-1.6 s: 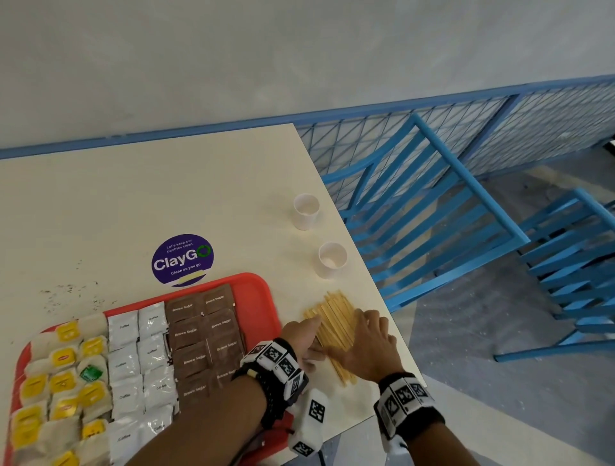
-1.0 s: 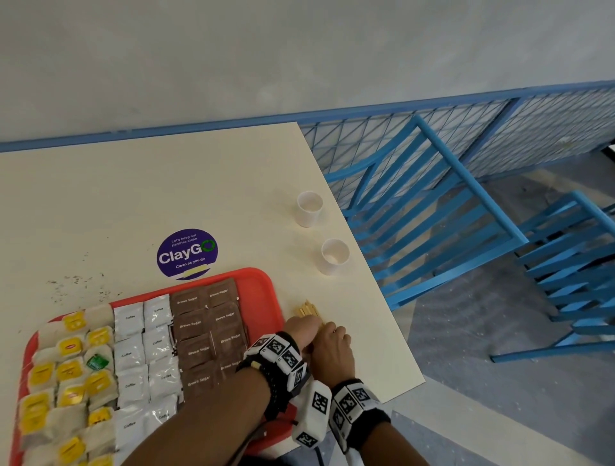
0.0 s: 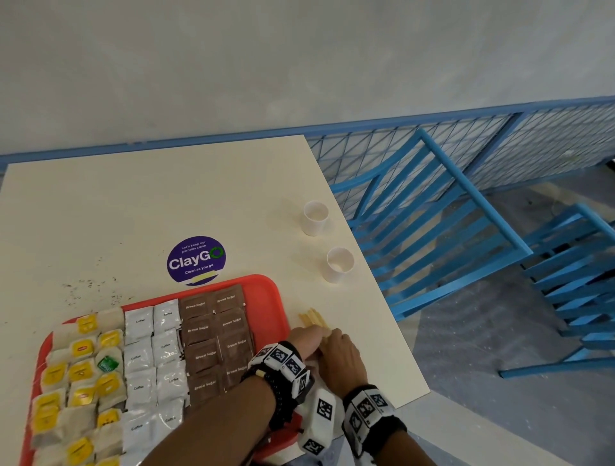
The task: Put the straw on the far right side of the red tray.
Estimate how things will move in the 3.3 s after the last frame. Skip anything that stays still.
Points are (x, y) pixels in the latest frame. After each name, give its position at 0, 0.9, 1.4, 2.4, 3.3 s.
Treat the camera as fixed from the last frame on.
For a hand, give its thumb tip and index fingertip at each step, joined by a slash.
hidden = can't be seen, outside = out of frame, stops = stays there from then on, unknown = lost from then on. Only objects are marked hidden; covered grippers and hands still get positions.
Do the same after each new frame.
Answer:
bundle of tan straws: (314, 321) (341, 305) (255, 329) (272, 385) (268, 358)
left hand: (332, 334)/(328, 344) (258, 257)/(294, 290) (191, 232)/(244, 276) (262, 318)/(256, 331) (257, 360)/(261, 357)
right hand: (326, 351)/(327, 345) (297, 300)/(312, 323) (263, 341)/(255, 323) (252, 384)/(249, 386) (273, 365)/(277, 355)

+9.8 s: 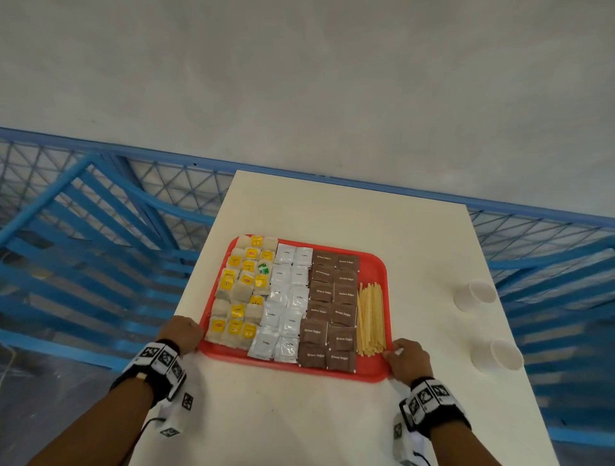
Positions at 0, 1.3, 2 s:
left hand: (197, 329)/(196, 346) (260, 311)/(243, 327) (485, 311)/(469, 281)
right hand: (386, 354)/(388, 357) (418, 366)/(429, 397) (475, 368)/(500, 346)

